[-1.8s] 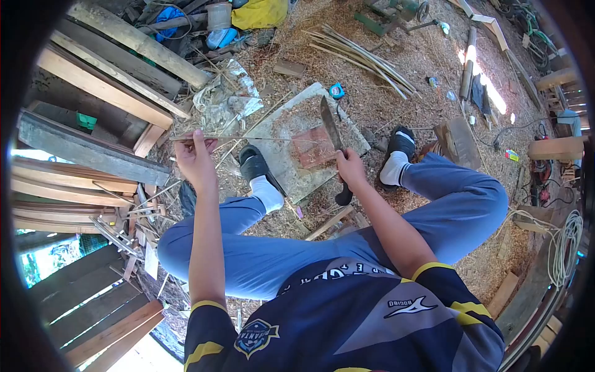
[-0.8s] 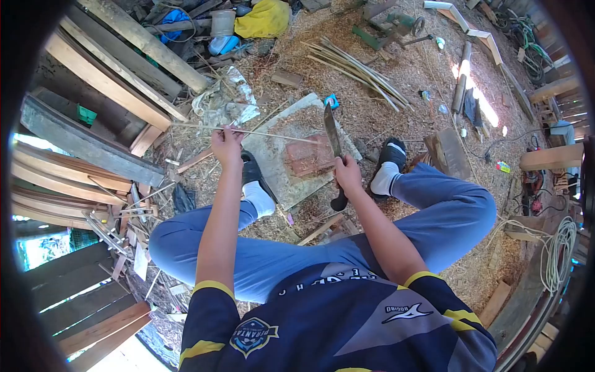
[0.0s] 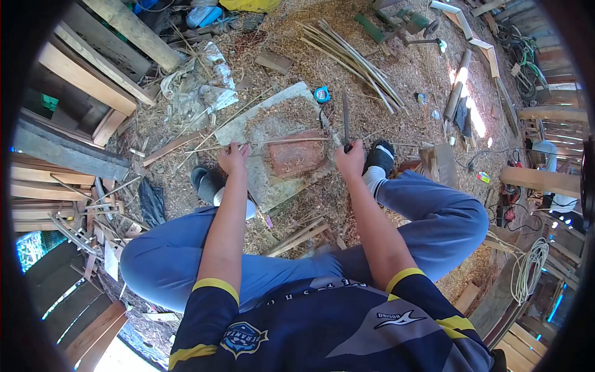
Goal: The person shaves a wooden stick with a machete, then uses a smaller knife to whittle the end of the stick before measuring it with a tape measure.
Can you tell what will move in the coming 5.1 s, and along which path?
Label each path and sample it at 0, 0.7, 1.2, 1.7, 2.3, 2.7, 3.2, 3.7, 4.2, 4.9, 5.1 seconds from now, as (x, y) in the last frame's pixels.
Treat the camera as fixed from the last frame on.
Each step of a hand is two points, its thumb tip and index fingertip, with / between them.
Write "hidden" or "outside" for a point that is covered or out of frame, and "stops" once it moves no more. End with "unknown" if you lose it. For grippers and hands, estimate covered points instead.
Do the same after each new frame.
machete with black handle: (347, 132) (349, 119) (349, 128) stops
thin wooden stick: (258, 143) (267, 136) (264, 127) (256, 111) (269, 113) (279, 112) (281, 127) (278, 108) (290, 108) (379, 148) (388, 162)
pink and blue tape measure: (322, 95) (322, 95) (322, 95) (322, 95) (322, 95) (322, 95) (322, 95) (320, 92) (338, 83) (491, 117) (504, 147)
left hand: (233, 140)/(234, 146) (242, 128)/(245, 129) (244, 119)/(245, 116) (253, 112)/(254, 112) (267, 113)/(269, 115) (262, 118)/(265, 119) (267, 109)/(269, 110) (276, 100)/(278, 103) (291, 102)/(295, 103) (372, 165)/(370, 161) (378, 182)/(376, 175)
right hand: (341, 147)/(350, 146) (344, 129)/(348, 125) (314, 92)/(317, 84) (288, 130)/(289, 129) (305, 141)/(307, 139) (313, 149)/(317, 150) (316, 129)/(318, 129) (314, 99)/(316, 86) (350, 71)/(341, 71) (514, 138)/(535, 123) (528, 175)/(545, 150)

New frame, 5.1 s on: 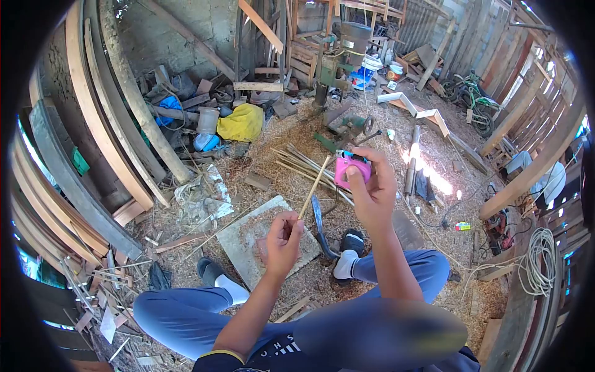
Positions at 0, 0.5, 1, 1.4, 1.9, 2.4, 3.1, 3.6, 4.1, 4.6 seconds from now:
thin wooden stick: (303, 210) (300, 217) (298, 220) (293, 222) (275, 215) (264, 211) (238, 212) (214, 217) (196, 220) (192, 226)
pink and blue tape measure: (352, 170) (346, 183) (337, 194) (324, 202) (296, 224) (290, 238) (281, 267) (286, 281) (299, 287) (308, 280)
left hand: (300, 223)/(298, 218) (299, 228)/(296, 223) (295, 230)/(296, 226) (290, 229)/(290, 227) (272, 222)/(273, 219) (262, 217)/(265, 218) (232, 209)/(232, 209) (202, 204)/(201, 206) (181, 208)/(182, 209) (172, 213)/(179, 212)
right hand: (349, 170)/(355, 152) (342, 181)/(348, 166) (328, 194)/(331, 169) (317, 204)/(314, 169) (289, 228)/(282, 196) (284, 243)/(278, 218) (280, 271)/(271, 256) (285, 285)/(276, 271) (297, 292)/(286, 278) (307, 286)/(296, 274)

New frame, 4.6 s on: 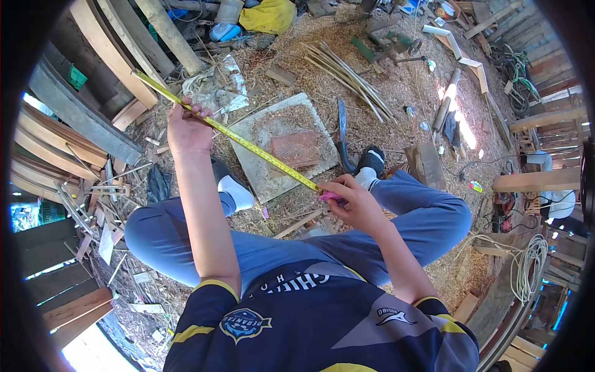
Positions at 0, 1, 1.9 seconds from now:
thin wooden stick: (200, 118) (214, 129) (227, 135)
pink and blue tape measure: (332, 196) (333, 189) (327, 172)
left hand: (175, 103)/(184, 101) (193, 115)/(199, 115) (203, 124)/(209, 123)
right hand: (332, 204)/(323, 187) (328, 198)/(325, 182) (324, 175)/(325, 164)

